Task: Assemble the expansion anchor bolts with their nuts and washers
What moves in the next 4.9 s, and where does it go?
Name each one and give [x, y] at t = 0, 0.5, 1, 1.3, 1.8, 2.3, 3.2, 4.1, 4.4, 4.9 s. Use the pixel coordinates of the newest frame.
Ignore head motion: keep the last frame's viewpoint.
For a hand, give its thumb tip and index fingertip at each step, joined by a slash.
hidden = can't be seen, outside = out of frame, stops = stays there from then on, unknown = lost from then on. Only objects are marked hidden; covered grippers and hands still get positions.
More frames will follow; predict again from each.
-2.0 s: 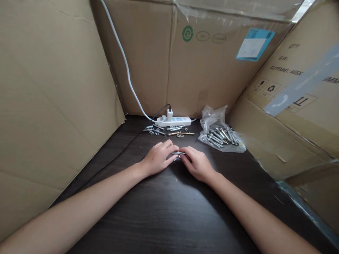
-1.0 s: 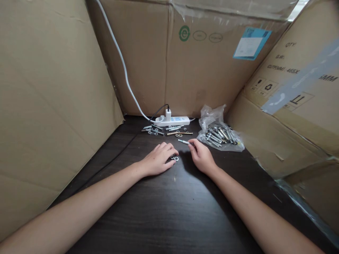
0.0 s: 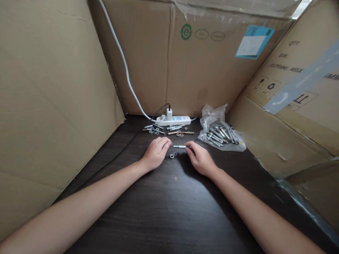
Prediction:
silver expansion anchor bolt: [181, 147] [181, 148] [181, 149] [181, 152] [186, 152] [187, 151] [186, 151] stops
silver flat washer: [172, 145] [172, 147] [175, 149] [179, 152] [183, 151] [184, 150] [183, 151] [182, 153] [181, 154] [183, 153]
small silver spring washer: [175, 154] [175, 154] [175, 154] [175, 154] [175, 154] [176, 156] [176, 152] [177, 152] [179, 154] [182, 153]
left hand: [170, 143]/[170, 149] [171, 144]/[170, 147] [174, 150]/[175, 151] [176, 154]/[178, 154] [176, 156]/[177, 152] [175, 157]/[175, 156] [175, 158]/[176, 158] [176, 154]/[176, 155] [178, 156]/[179, 155] [175, 157]/[169, 156]
right hand: [187, 150]/[184, 149] [185, 151]/[183, 150] [186, 152]/[184, 151] [183, 154]/[182, 153] [183, 156]/[183, 154] [184, 154]/[184, 152] [183, 154]/[183, 152] [182, 156]/[181, 155] [181, 157]/[179, 156] [182, 156]/[182, 155]

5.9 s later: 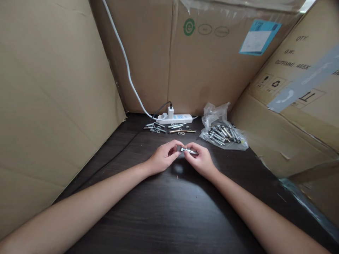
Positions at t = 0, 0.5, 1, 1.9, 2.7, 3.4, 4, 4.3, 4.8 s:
left hand: [180, 154]/[183, 149] [181, 151]/[179, 157] [179, 149]/[178, 154] [177, 156]/[182, 148] [180, 152]/[179, 155] [181, 156]/[181, 155] [181, 155]/[181, 156] [179, 157]/[182, 153] [179, 156]/[183, 152]

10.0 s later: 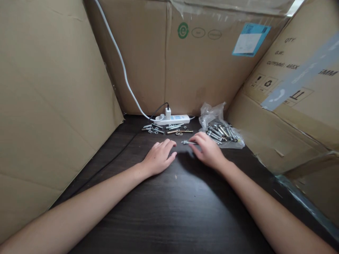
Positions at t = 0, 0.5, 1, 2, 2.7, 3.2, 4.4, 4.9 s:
silver expansion anchor bolt: [189, 143] [230, 129] hidden hidden hidden hidden hidden hidden
gold expansion anchor bolt: [180, 131] [180, 131] [180, 131] [172, 134] [172, 135] [172, 141] [168, 142] [169, 142]
left hand: [175, 154]/[176, 149] [173, 157]/[178, 151] [172, 156]/[175, 156] [164, 149]/[166, 141] [165, 148]/[172, 132] [172, 154]/[175, 138] [174, 155]/[170, 132] [174, 155]/[169, 133]
right hand: [192, 144]/[190, 143] [226, 128]/[227, 129] [210, 128]/[207, 128] [183, 133]/[182, 134] [181, 142]/[178, 137] [173, 145]/[171, 145] [171, 150]/[168, 150] [182, 139]/[177, 138]

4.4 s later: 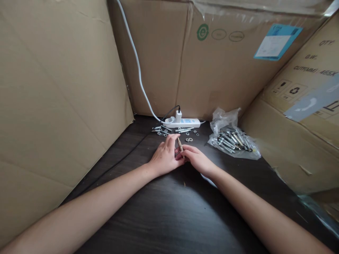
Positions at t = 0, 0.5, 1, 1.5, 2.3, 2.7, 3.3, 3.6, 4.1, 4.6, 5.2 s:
gold expansion anchor bolt: [181, 147] [182, 147] [181, 148] [185, 152] [186, 153] [186, 152] [185, 153] [185, 153] [187, 152] stops
gold flat washer: [191, 140] [191, 140] [193, 142] [194, 145] [194, 146] hidden hidden hidden [195, 149] [194, 148] [188, 142]
left hand: [184, 160]/[181, 136] [184, 160]/[181, 137] [183, 159]/[181, 137] [184, 163]/[187, 140] [184, 164]/[187, 141] [185, 164]/[187, 141] [184, 163]/[187, 141] [183, 164]/[187, 141] [183, 163]/[187, 141] [184, 165]/[189, 142] [187, 166]/[190, 140]
right hand: [182, 155]/[178, 154] [193, 144]/[188, 142] [195, 144]/[194, 141] [195, 148]/[196, 146] [196, 147]/[194, 146] [196, 149]/[194, 147] [196, 150]/[194, 148] [197, 149]/[195, 147] [197, 151]/[197, 150] [195, 151]/[196, 151] [188, 141]/[186, 146]

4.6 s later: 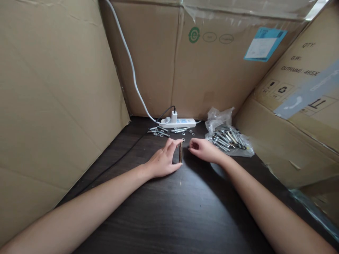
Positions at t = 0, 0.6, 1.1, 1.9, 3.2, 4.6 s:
gold flat washer: [189, 147] [183, 142] [184, 143] [182, 143] [178, 145] [180, 147]
small gold spring washer: [183, 140] [183, 140] [183, 140] [183, 140] hidden [195, 147]
right hand: [191, 150]/[191, 151] [183, 141]/[181, 146] [184, 143]/[182, 146] [180, 144]/[179, 146] [182, 147]/[176, 147] [195, 150]/[196, 148]

